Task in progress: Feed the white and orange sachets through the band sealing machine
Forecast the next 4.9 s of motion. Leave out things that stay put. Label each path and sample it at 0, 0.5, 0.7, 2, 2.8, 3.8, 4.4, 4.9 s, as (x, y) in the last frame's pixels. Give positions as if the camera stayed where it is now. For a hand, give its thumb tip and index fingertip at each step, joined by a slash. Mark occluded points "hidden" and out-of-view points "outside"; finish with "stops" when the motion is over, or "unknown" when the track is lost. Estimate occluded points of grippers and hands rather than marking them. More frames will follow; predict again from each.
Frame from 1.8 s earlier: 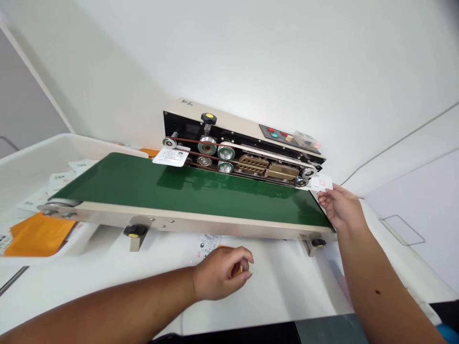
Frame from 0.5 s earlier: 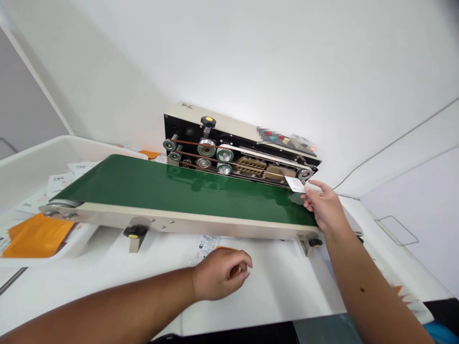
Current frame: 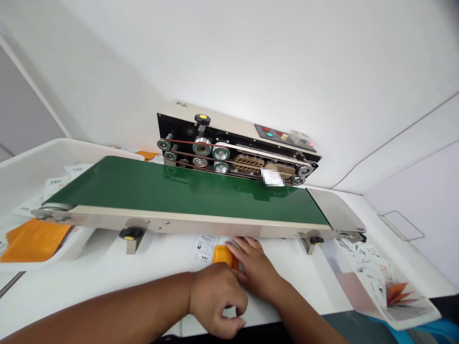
orange sachet: (224, 256) (243, 263) (246, 261) (249, 261) (250, 259) (332, 179) (316, 182) (312, 182)
left hand: (237, 325)/(235, 322) (243, 273)/(251, 253) (244, 268)/(255, 246) (241, 260)/(245, 247) (240, 253)/(242, 249) (245, 273)/(244, 275) (245, 277)/(245, 280) (245, 277)/(245, 279)
right hand: (231, 271)/(226, 244) (244, 264)/(242, 252) (249, 262)/(252, 241) (256, 255)/(254, 245) (261, 253)/(262, 249) (335, 182)/(338, 185) (321, 187)/(328, 189) (317, 189)/(324, 190)

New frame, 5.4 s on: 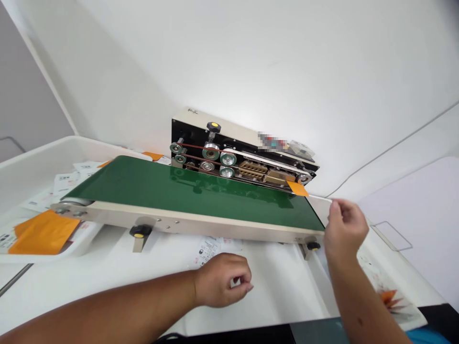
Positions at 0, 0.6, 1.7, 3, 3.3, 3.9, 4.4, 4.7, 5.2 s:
white sachet: hidden (225, 253) (252, 258) (322, 189) (317, 189) (295, 190) stops
white sachet: (208, 250) (208, 250) (208, 250) (208, 250) (208, 250) (208, 250) (210, 258) (212, 265) (252, 271)
left hand: (249, 287)/(245, 293) outside/(227, 332) (242, 254)/(245, 250) (247, 271)/(252, 263) (247, 275)/(252, 267) (248, 279)/(248, 280) outside outside outside
right hand: (327, 207)/(326, 206) (229, 273)/(223, 250) (260, 255)/(258, 250) (325, 191)/(328, 192) (316, 196)/(322, 196) (311, 194)/(312, 192) (225, 284)/(217, 255) (216, 297)/(213, 260) (259, 264)/(250, 267)

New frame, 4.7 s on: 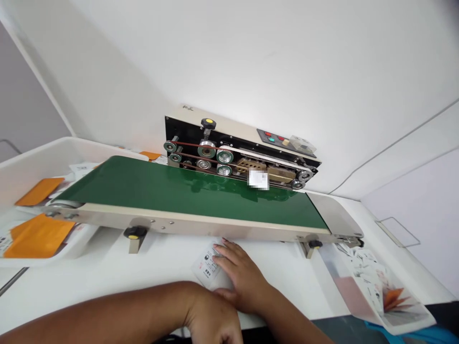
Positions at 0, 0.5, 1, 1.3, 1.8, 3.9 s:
white sachet: (210, 266) (250, 273) (253, 272) (252, 261) (253, 269) (271, 178)
left hand: outside outside (246, 266)/(249, 259) (243, 254)/(244, 248) (247, 264)/(241, 259) (245, 275)/(244, 277)
right hand: (215, 298)/(212, 261) (257, 265)/(248, 268) (255, 258)/(254, 261) (266, 254)/(263, 252) (256, 263)/(251, 257) (369, 236)/(367, 236)

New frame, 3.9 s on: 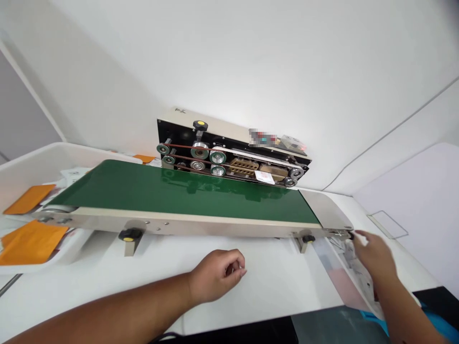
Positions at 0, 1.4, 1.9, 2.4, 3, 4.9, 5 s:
bunch of white and orange sachets: hidden hidden hidden (347, 253) (352, 256) hidden (288, 264)
left hand: (241, 272)/(240, 273) (242, 269)/(236, 278) (242, 268)/(235, 277) (243, 272)/(236, 280) (242, 275)/(237, 282) (240, 270)/(242, 274) (238, 274)/(245, 259)

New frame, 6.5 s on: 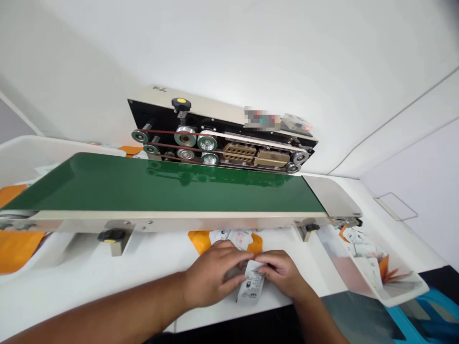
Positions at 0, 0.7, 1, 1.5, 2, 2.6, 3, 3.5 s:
white sachet: (251, 283) (253, 282) (250, 271) (249, 273) (248, 275) (247, 256) (249, 249) (254, 254)
left hand: (245, 280)/(255, 256) (246, 276)/(247, 269) (241, 263)/(245, 261) (241, 265)/(245, 262) (241, 265)/(245, 264) (239, 249)/(238, 247) (238, 246)/(235, 248) (235, 263)/(243, 266)
right hand: (258, 271)/(252, 267) (258, 271)/(254, 266) (259, 268)/(256, 257) (260, 263)/(259, 260) (260, 263)/(257, 261) (259, 263)/(256, 239) (258, 266)/(253, 255) (266, 277)/(252, 270)

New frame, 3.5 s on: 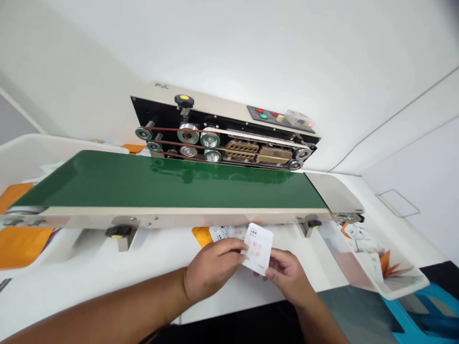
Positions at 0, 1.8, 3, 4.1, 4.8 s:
bunch of white and orange sachets: (221, 235) (228, 243) (227, 239) stops
white sachet: (257, 248) (286, 168) stops
white sachet: hidden (239, 241) (245, 249) hidden (297, 167)
left hand: (239, 258)/(247, 260) (239, 265)/(248, 244) (238, 250)/(242, 239) (240, 259)/(241, 250) (240, 260)/(243, 254)
right hand: (269, 270)/(255, 264) (294, 222)/(291, 215) (252, 250)/(246, 242) unknown

